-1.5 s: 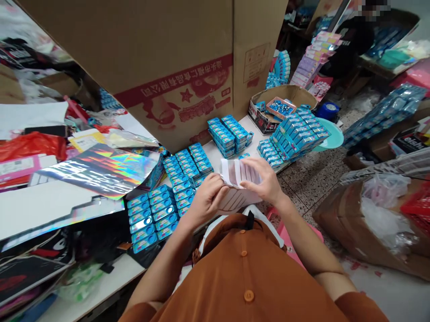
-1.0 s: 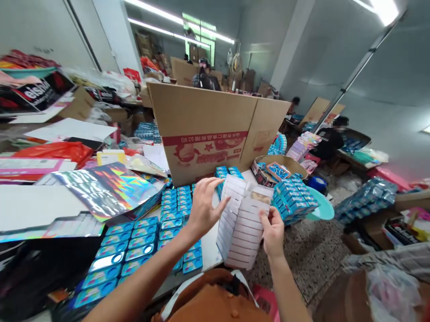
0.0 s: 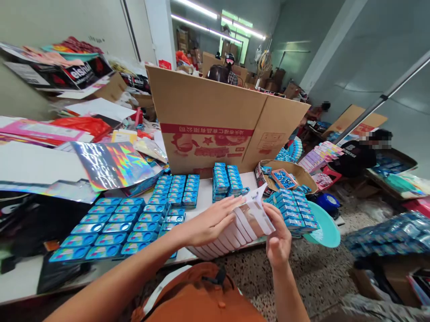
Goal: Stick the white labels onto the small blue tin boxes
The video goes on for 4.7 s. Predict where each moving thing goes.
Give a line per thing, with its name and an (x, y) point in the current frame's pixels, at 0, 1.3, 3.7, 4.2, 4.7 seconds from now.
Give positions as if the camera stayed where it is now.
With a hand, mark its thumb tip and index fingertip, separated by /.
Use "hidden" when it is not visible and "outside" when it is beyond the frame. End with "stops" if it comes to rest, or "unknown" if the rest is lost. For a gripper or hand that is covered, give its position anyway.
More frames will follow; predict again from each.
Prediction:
white label sheet: (235, 229) (217, 250) hidden (62, 197) (62, 197)
small label sticker: hidden hidden (217, 224) (221, 226) (229, 224)
left hand: (234, 219)/(246, 203) (254, 245)/(258, 244) unknown
right hand: (273, 236)/(263, 210) (267, 242)/(265, 243) (225, 224)/(229, 224) (228, 226)/(229, 227) (237, 224)/(236, 224)

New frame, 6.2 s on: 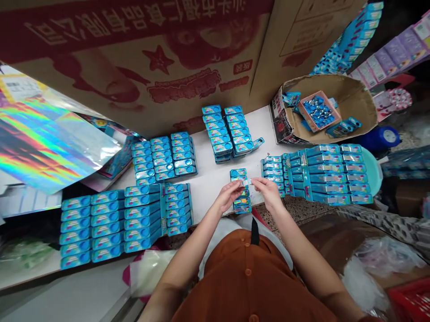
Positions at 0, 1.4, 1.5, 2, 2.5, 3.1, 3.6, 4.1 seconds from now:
small label sticker: (247, 182) (238, 172) (236, 172) (234, 171) (233, 172) (234, 172) stops
left hand: (239, 182)/(241, 182) (233, 172)/(231, 172) (232, 172)/(230, 171) (229, 171)/(228, 171) (229, 172)/(227, 171) (231, 172)/(229, 172) stops
right hand: (252, 181)/(251, 181) (246, 166)/(238, 171) (241, 169)/(238, 172) (237, 171)/(238, 172) (238, 171)/(237, 172) (238, 171)/(237, 172) (237, 172)/(238, 171) (241, 172)/(241, 169)

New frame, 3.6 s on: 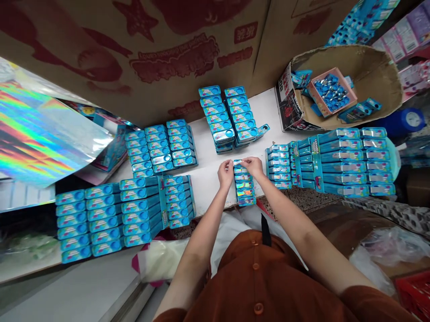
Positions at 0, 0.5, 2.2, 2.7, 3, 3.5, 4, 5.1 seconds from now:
single row of blue tin boxes: (244, 183) (244, 183) (243, 194) (268, 185) (281, 169) (290, 170) (285, 168) (285, 168)
left hand: (231, 162)/(231, 161) (233, 163)/(233, 161) (238, 176)/(235, 181) (278, 162)/(270, 165) (297, 142)/(288, 148) (294, 154)/(286, 145) (231, 163)/(222, 159) (173, 231)/(164, 238)

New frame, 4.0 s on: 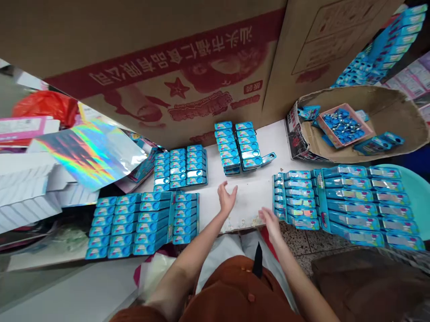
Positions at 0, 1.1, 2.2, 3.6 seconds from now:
tall stack of blue tin boxes: (149, 224) (149, 224) (152, 233) (142, 230)
tall stack of blue tin boxes: (124, 225) (124, 225) (124, 225) (134, 225)
left hand: (235, 187)/(228, 182) (174, 247)/(166, 253) (140, 253)/(155, 237) (138, 255)/(154, 241)
right hand: (261, 209)/(261, 207) (231, 199)/(234, 193) (162, 198)/(166, 198) (139, 189)/(148, 188)

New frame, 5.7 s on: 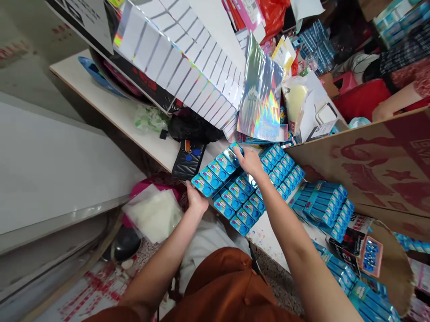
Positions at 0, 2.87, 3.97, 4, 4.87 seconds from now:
left hand: (188, 180)/(202, 173) (271, 211)/(273, 202) (292, 196)/(294, 181) (292, 196)/(294, 181) (306, 220)/(302, 201)
right hand: (235, 148)/(239, 155) outside (300, 273)/(295, 269) (301, 273)/(296, 270) (311, 298)/(303, 293)

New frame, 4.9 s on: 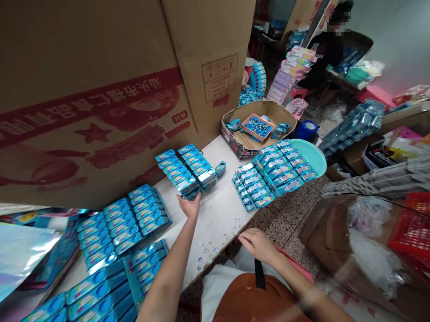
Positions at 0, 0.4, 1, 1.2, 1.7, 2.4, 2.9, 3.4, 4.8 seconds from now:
leaning stack of blue tin boxes: (177, 174) (177, 174) (179, 175) (184, 185) (215, 225) (214, 229) stops
holographic foil sheet: (21, 255) (21, 255) (21, 255) (21, 255) (21, 255) (21, 255) outside outside outside
left hand: (200, 193)/(178, 193) (202, 189)/(179, 199) (200, 193)/(183, 199) (203, 204)/(186, 210) (228, 243)/(210, 246) outside/(136, 319) outside outside outside
right hand: (242, 239)/(240, 244) (256, 244)/(253, 249) (259, 254)/(255, 258) (257, 255)/(253, 258) (240, 233)/(237, 230) (225, 213)/(228, 203) unknown

